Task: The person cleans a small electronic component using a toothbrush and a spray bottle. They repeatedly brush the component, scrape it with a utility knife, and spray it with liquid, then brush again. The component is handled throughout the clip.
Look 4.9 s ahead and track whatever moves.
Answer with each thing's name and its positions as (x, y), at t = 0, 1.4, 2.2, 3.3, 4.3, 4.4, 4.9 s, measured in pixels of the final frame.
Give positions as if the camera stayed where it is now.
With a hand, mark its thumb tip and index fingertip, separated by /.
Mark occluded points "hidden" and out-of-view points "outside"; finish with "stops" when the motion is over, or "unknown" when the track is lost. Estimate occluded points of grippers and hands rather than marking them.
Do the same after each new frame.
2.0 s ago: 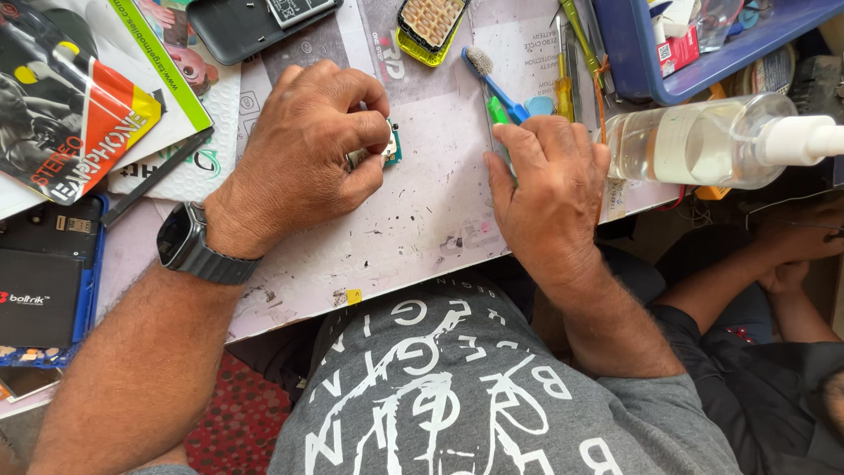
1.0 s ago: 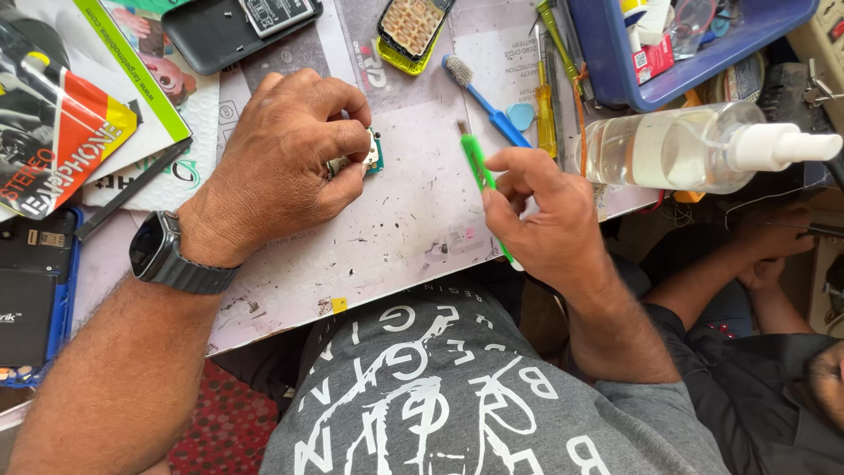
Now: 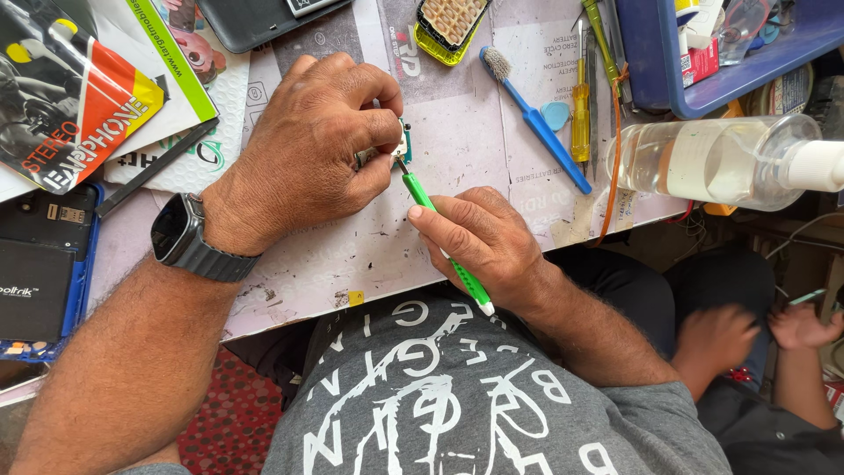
green utility knife: (447, 241) (453, 240) (448, 236) (483, 221) (482, 102) stops
right hand: (428, 231)/(415, 209) (433, 228)/(423, 206) (433, 227)/(418, 205) (462, 210)/(463, 184) (409, 172)/(410, 148) (409, 171)/(410, 146) (416, 169)/(414, 153)

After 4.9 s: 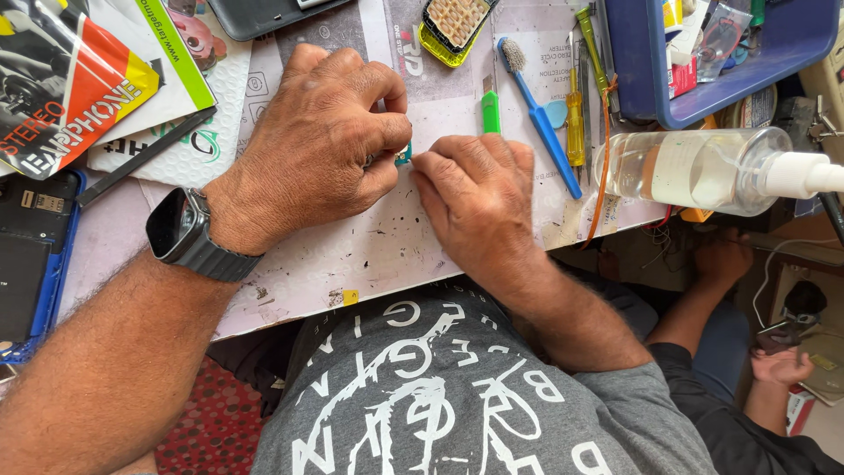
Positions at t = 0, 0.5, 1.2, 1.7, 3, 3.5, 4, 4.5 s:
right hand: (417, 175)/(418, 159) (409, 170)/(412, 154) (406, 170)/(411, 151) (407, 172)/(409, 155) (405, 174)/(403, 155) (409, 163)/(414, 159) (414, 165)/(415, 151) (415, 153)/(422, 148)

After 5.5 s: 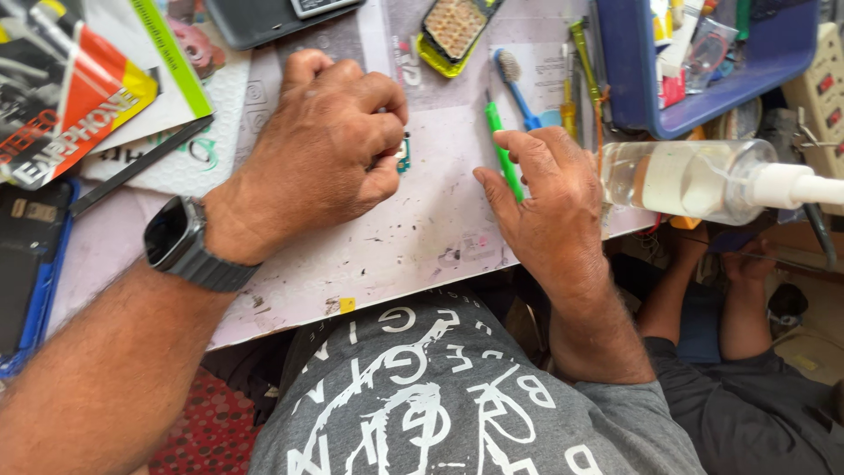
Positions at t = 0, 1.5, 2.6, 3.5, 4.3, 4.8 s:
right hand: (480, 176)/(499, 140) (471, 298)/(458, 281) (454, 192)/(437, 167) (417, 174)/(415, 169) (413, 167)/(416, 163) (408, 168)/(418, 165)

